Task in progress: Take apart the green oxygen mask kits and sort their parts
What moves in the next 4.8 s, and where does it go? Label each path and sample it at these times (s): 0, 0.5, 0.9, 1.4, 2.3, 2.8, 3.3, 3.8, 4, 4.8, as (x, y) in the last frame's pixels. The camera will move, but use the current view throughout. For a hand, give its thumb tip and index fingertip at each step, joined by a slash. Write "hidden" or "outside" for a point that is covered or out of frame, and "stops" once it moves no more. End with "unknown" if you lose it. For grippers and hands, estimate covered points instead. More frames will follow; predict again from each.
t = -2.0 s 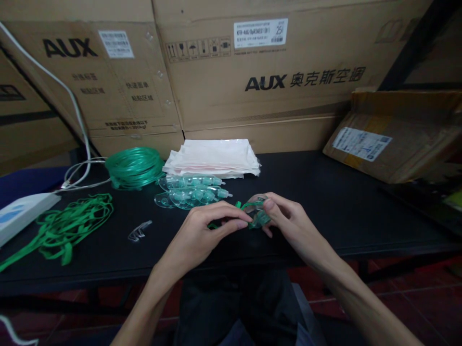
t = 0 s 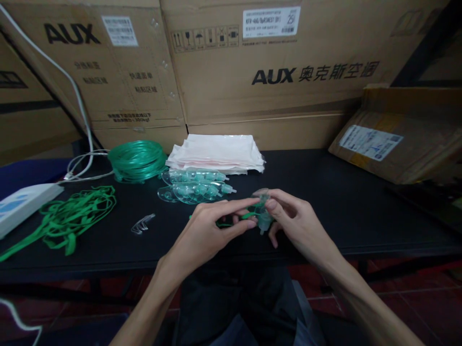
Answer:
left hand: (252, 225)/(259, 200) (249, 217)/(255, 202) (255, 224)/(250, 207) (246, 216)/(244, 206) (250, 221)/(247, 208) (247, 221)/(247, 210) (248, 219)/(245, 207) (241, 210)/(245, 213) (247, 210)/(242, 215) (246, 205)/(246, 202)
right hand: (260, 200)/(253, 201) (250, 213)/(250, 213) (249, 210)/(250, 216) (256, 208)/(256, 213) (255, 210)/(253, 215) (281, 208)/(285, 214) (260, 221)/(257, 208) (249, 240)/(240, 193) (251, 238)/(239, 194) (262, 212)/(254, 200)

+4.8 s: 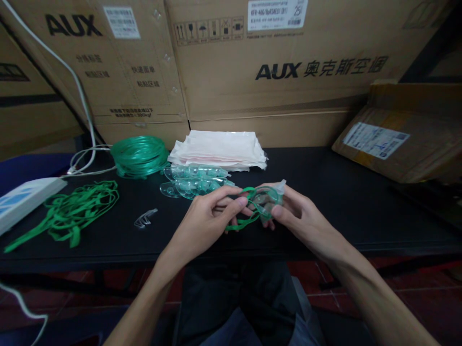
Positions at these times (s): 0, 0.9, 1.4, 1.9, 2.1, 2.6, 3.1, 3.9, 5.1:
coil of green oxygen tubing: hidden hidden hidden hidden (140, 149) (139, 144) (139, 151) (136, 76) (264, 215)
left hand: (248, 201)/(249, 198) (242, 197)/(249, 201) (241, 198)/(249, 216) (142, 139)/(142, 143) (156, 150)/(148, 149) (139, 130)/(133, 134) (151, 146)/(145, 143) (107, 26)/(139, 56) (264, 202)/(278, 185)
right hand: (265, 208)/(256, 196) (320, 160)/(294, 169) (303, 168)/(285, 173) (300, 169)/(275, 183) (299, 171)/(273, 185) (297, 171)/(272, 188) (297, 172)/(271, 188) (306, 167)/(280, 183) (309, 228)/(292, 228)

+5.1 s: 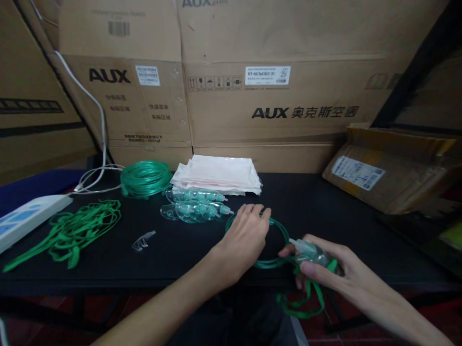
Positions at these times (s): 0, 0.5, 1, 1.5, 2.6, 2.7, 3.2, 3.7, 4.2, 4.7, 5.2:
coil of green oxygen tubing: (258, 241) (250, 260) (244, 257) (245, 260) (246, 240) (246, 239) (250, 244) (250, 240) (252, 240) (248, 242) (245, 244)
left hand: (257, 228)/(271, 212) (249, 238)/(276, 246) (248, 310)/(251, 268) (230, 294)/(248, 298) (237, 268)/(257, 268) (232, 266)/(251, 268) (253, 265)/(263, 259) (250, 262)/(258, 256) (248, 253)/(255, 248) (252, 255)/(257, 248) (253, 253)/(259, 250)
right hand: (293, 259)/(282, 257) (274, 292)/(265, 275) (269, 281)/(258, 274) (277, 280)/(271, 268) (271, 256)/(266, 262) (273, 250)/(265, 248) (264, 250)/(273, 257) (274, 239)/(271, 248) (268, 260)/(265, 263) (271, 259)/(270, 265) (272, 258)/(270, 262)

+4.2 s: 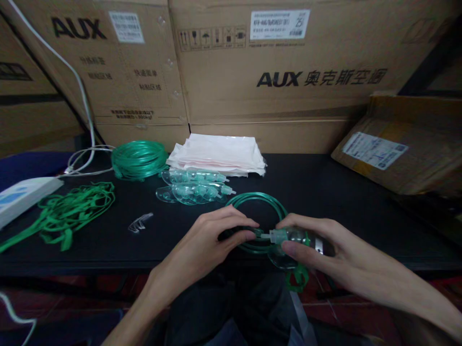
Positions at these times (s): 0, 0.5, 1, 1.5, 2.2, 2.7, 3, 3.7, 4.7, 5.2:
coil of green oxygen tubing: (256, 222) (252, 224) (248, 226) (248, 226) (248, 225) (249, 226) (246, 226) (246, 226) (250, 225) (257, 234)
left hand: (251, 236)/(259, 230) (256, 237)/(261, 230) (257, 236)/(263, 232) (258, 234)/(260, 230) (259, 233)/(259, 231) (246, 229)/(256, 236) (247, 228)/(253, 236) (250, 225)/(252, 231) (230, 217)/(222, 215) (230, 224)/(230, 216)
right hand: (274, 243)/(271, 245) (277, 241)/(276, 247) (278, 240)/(275, 244) (268, 231)/(271, 240) (270, 231)/(269, 238) (266, 236)/(267, 241) (264, 238)/(264, 242) (261, 229)/(261, 237) (285, 251)/(266, 232) (282, 244)/(277, 239)

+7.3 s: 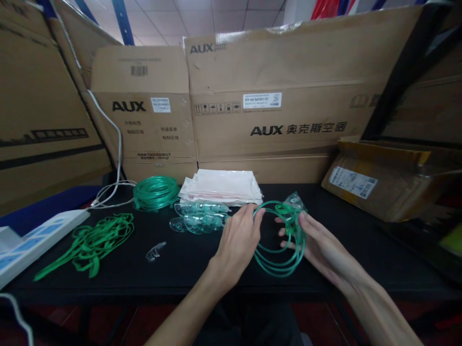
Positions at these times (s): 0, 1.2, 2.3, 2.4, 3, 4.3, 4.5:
coil of green oxygen tubing: (277, 238) (295, 245) (300, 247) (308, 249) (307, 238) (288, 238) (291, 236)
white and clear packaging pouch: (222, 184) (222, 184) (235, 161) (248, 144) (259, 191) (259, 162) (253, 163)
left hand: (261, 210)/(261, 213) (277, 217)/(270, 227) (252, 146)/(253, 144) (257, 147)/(260, 145) (266, 198)/(268, 197) (286, 205)/(294, 197) (289, 205)/(297, 195)
right hand: (295, 211)/(284, 212) (303, 206)/(295, 215) (314, 206)/(305, 221) (328, 207)/(315, 220) (335, 203)/(325, 216) (300, 206)/(293, 202) (301, 207)/(303, 205)

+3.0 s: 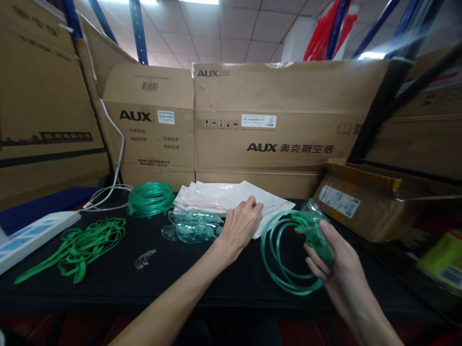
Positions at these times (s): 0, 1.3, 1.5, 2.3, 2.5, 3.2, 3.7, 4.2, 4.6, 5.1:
coil of green oxygen tubing: (292, 253) (275, 253) (278, 250) (287, 244) (286, 246) (287, 259) (287, 265) (286, 264) (288, 260) (289, 252)
white and clear packaging pouch: (251, 205) (253, 178) (246, 179) (303, 165) (304, 160) (283, 190) (277, 202) (281, 202) (275, 211) (272, 214)
left hand: (258, 212)/(260, 211) (275, 220)/(283, 213) (278, 220)/(285, 211) (298, 225)/(294, 228) (282, 202)/(254, 189) (283, 211)/(281, 214) (289, 223)/(287, 219) (292, 225)/(291, 222) (286, 223)/(283, 219) (285, 224)/(283, 223)
right hand: (317, 221)/(309, 233) (287, 222)/(282, 218) (287, 223)/(291, 221) (301, 220)/(301, 226) (303, 223)/(303, 229) (303, 228)/(299, 231) (295, 230)/(296, 229) (290, 233)/(295, 231) (301, 235)/(298, 234) (303, 240)/(297, 235)

